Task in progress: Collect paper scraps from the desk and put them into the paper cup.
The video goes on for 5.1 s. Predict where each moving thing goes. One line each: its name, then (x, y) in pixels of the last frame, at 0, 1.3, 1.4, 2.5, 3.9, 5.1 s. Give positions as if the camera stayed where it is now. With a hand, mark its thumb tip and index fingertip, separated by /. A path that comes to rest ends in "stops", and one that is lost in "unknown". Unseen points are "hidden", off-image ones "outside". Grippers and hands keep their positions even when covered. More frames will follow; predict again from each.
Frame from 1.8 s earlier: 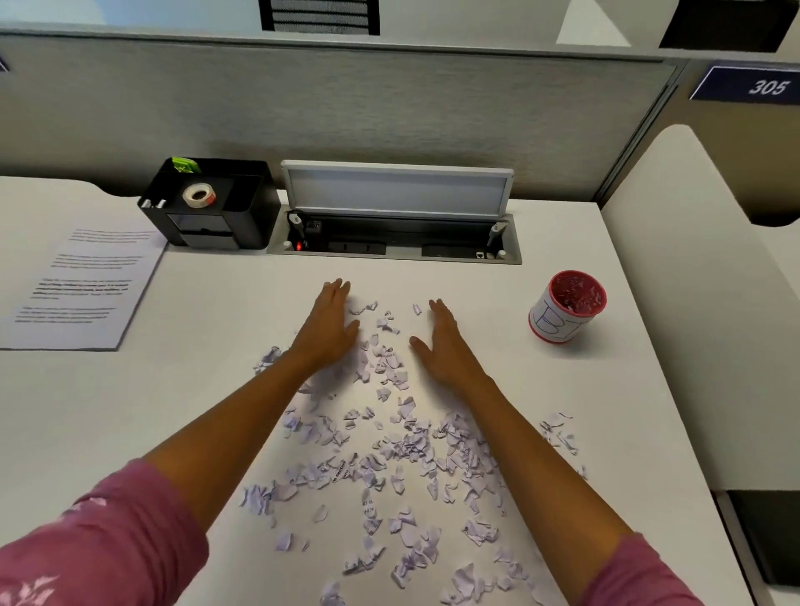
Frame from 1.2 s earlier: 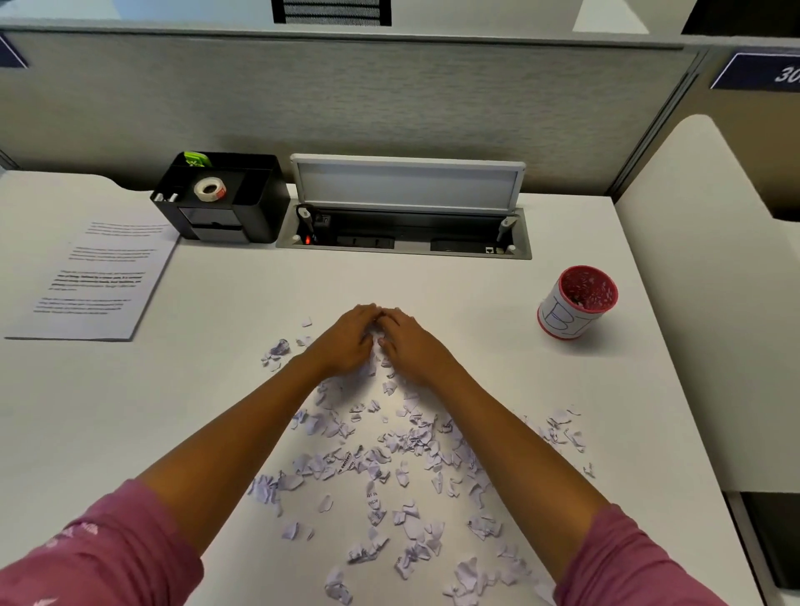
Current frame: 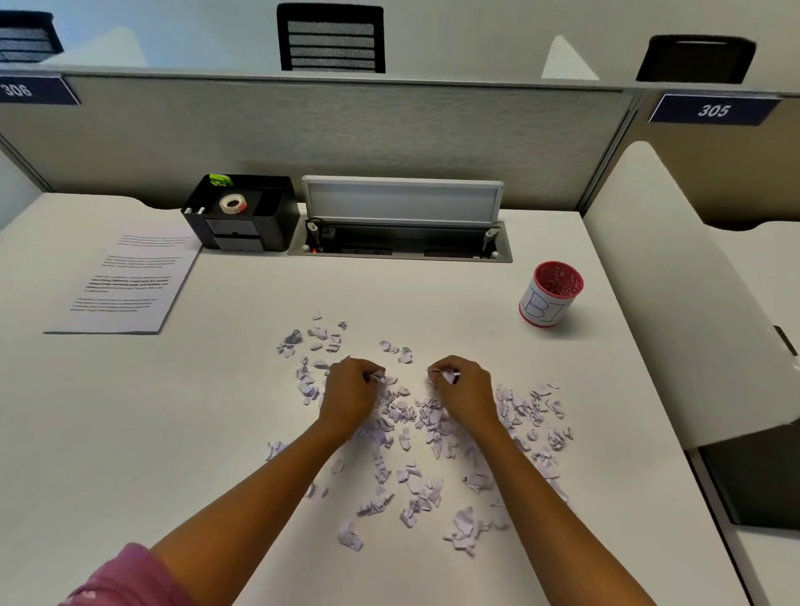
torn white paper scraps: (410, 406) (493, 348) (511, 331) (452, 428) (460, 427) (569, 280)
left hand: (370, 375)/(380, 368) (436, 369)/(431, 344) (438, 377)/(426, 342) (433, 380)/(421, 344) (448, 404)/(448, 409) (562, 267)/(549, 266)
right hand: (435, 371)/(430, 372) (500, 330)/(495, 319) (522, 311)/(516, 300) (544, 300)/(524, 300) (495, 397)/(488, 384) (580, 290)/(580, 282)

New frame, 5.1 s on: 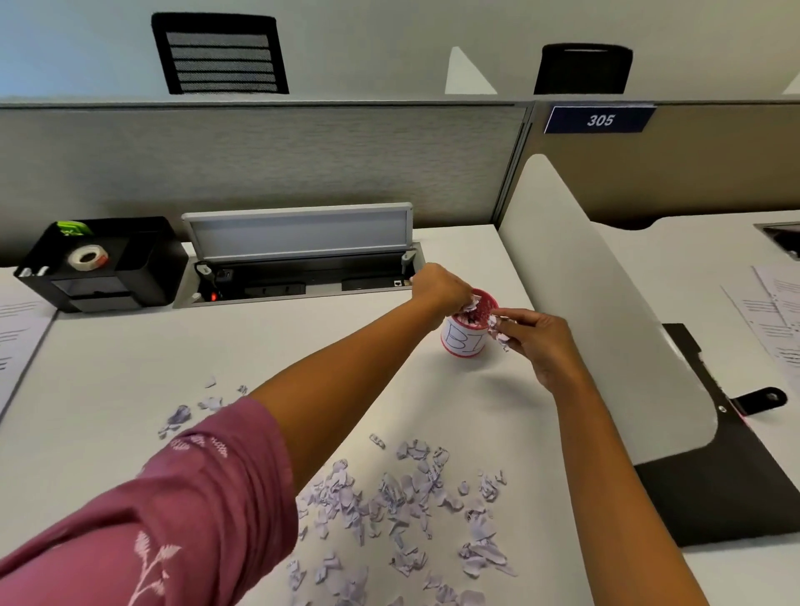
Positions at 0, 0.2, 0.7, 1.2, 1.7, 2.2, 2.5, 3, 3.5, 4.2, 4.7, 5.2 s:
torn white paper scraps: (480, 315) (482, 307) (466, 308) (333, 513) (333, 513) (317, 505) (310, 503) (333, 497) (342, 505) (382, 454) (395, 449) (449, 389)
left hand: (474, 297)/(462, 296) (477, 306)/(474, 293) (438, 307)/(450, 289) (351, 375)/(370, 361) (235, 406)/(220, 382) (249, 406)/(249, 367) (297, 421)/(308, 391) (318, 478)/(335, 461) (312, 473)/(323, 463) (366, 448)/(366, 432) (384, 439)/(392, 415) (349, 420)/(327, 372)
right hand: (493, 323)/(492, 313) (487, 302)/(489, 292) (481, 305)/(470, 289) (431, 380)/(425, 369) (447, 443)/(463, 424) (397, 439)/(440, 422) (345, 449)/(369, 413) (357, 467)/(352, 449) (376, 461)/(368, 452) (394, 429)/(388, 432) (392, 420)/(385, 415) (452, 360)/(449, 359)

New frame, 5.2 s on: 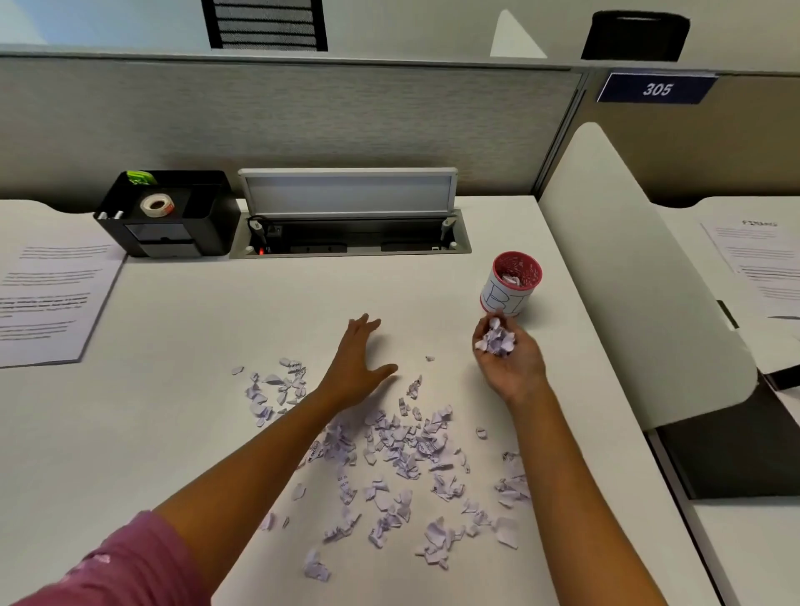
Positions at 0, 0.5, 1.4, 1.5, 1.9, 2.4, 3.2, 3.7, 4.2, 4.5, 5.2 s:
torn white paper scraps: (496, 339) (539, 248) (394, 447) (394, 447) (397, 434) (399, 444) (434, 418) (510, 300) (525, 262) (515, 266) (381, 466)
left hand: (396, 366)/(376, 322) (393, 377)/(373, 330) (370, 384)/(373, 351) (367, 388)/(377, 358) (394, 449)/(398, 402) (382, 454)/(393, 437) (381, 428)/(387, 425) (407, 382)/(413, 374) (478, 299)/(474, 295) (513, 255)/(509, 252) (430, 296)/(447, 287)
right hand: (497, 315)/(496, 313) (561, 220)/(535, 230) (436, 361)/(434, 345) (425, 373)/(423, 350) (402, 436)/(406, 395) (416, 444)/(408, 427) (450, 407)/(444, 399) (512, 291)/(511, 281) (525, 262)/(515, 251) (530, 255)/(519, 241) (514, 304)/(502, 289)

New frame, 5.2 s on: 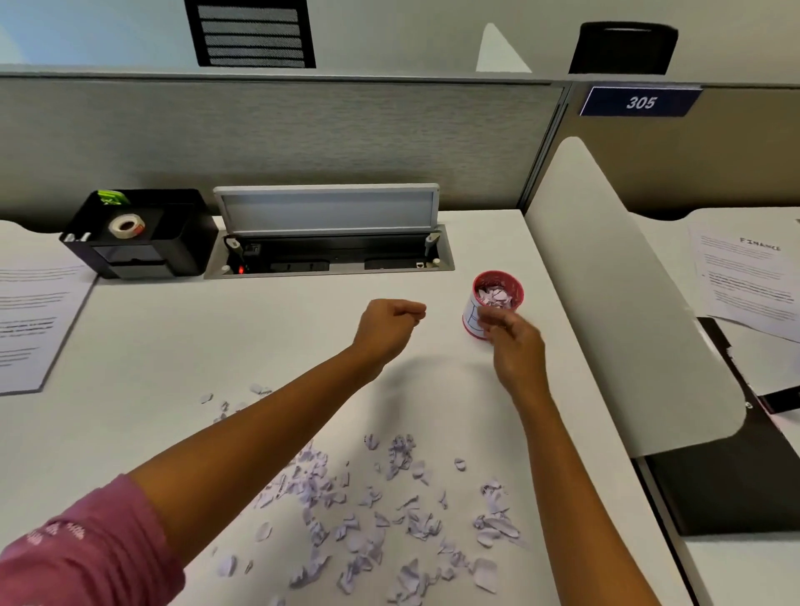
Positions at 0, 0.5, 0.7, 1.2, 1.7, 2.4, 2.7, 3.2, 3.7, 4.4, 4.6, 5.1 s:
torn white paper scraps: (375, 500) (375, 500) (375, 500) (336, 484) (342, 476) (350, 465) (388, 436) (407, 422) (425, 414) (521, 279) (496, 288) (370, 523)
left hand: (405, 321)/(423, 310) (287, 402)/(280, 380) (256, 415)/(217, 392) (272, 398)/(249, 372) (312, 458)/(332, 417) (308, 457)/(318, 445) (337, 439)/(336, 428) (393, 429)/(404, 413) (373, 388)/(376, 368) (364, 396)/(358, 358) stops
right hand: (492, 329)/(480, 312) (450, 424)/(448, 407) (470, 449)/(492, 430) (418, 455)/(472, 441) (365, 454)/(375, 423) (387, 447)/(379, 439) (393, 424)/(384, 430) (393, 420)/(380, 413) (422, 398)/(412, 390) (551, 258)/(516, 257) (545, 245)/(501, 251) (486, 316)/(468, 312)

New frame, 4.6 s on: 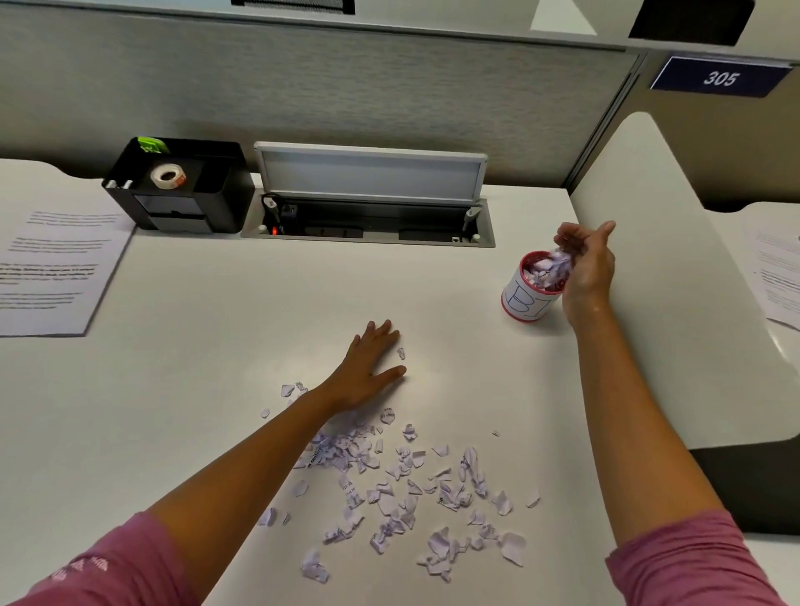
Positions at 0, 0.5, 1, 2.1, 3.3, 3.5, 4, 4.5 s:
torn white paper scraps: (550, 269) (401, 488) (397, 486) (391, 481) (372, 472) (360, 471) (377, 468) (435, 414)
left hand: (401, 366)/(396, 330) (402, 364)/(397, 328) (394, 414)/(412, 387) (388, 429)/(397, 397) (340, 429)/(353, 420) (338, 423)/(346, 413) (367, 433)/(370, 419) (420, 398)/(421, 385)
right hand: (607, 227)/(558, 230) (536, 296)/(518, 290) (438, 422)/(465, 393) (413, 436)/(442, 406) (405, 426)/(397, 410) (372, 451)/(382, 415) (416, 466)/(404, 462) (442, 397)/(435, 400)

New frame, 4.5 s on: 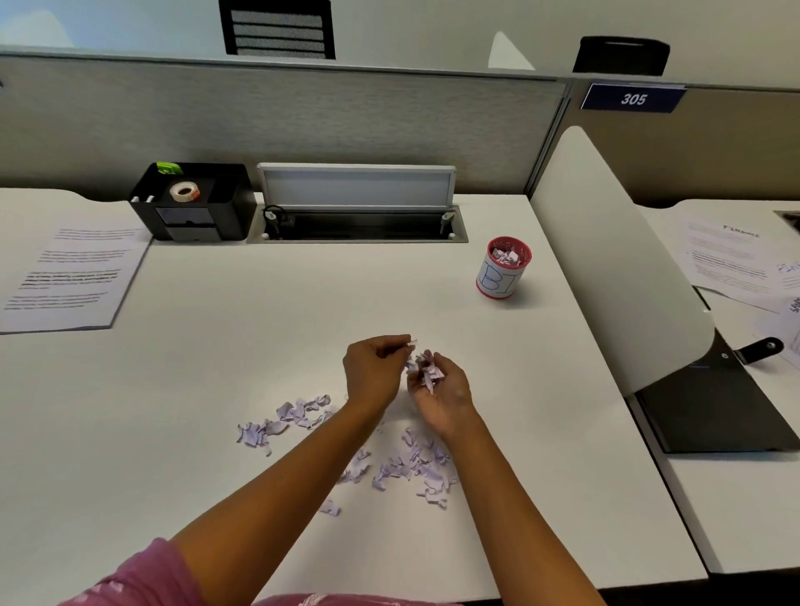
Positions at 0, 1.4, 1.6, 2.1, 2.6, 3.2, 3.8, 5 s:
torn white paper scraps: (424, 370) (527, 232) (517, 232) (402, 458) (402, 458) (363, 444) (361, 416) (388, 372)
left hand: (409, 347)/(410, 337) (393, 334)/(382, 306) (391, 333)/(382, 305) (390, 333)/(382, 306) (383, 339)/(382, 313) (361, 366)/(370, 348) (312, 367)/(309, 350) (377, 371)/(357, 332)
right hand: (429, 355)/(423, 355) (536, 223)/(529, 217) (535, 215)/(514, 219) (489, 259)/(497, 260) (514, 257)/(517, 257) (373, 431)/(371, 407) (336, 432)/(336, 399) (388, 377)/(434, 342)

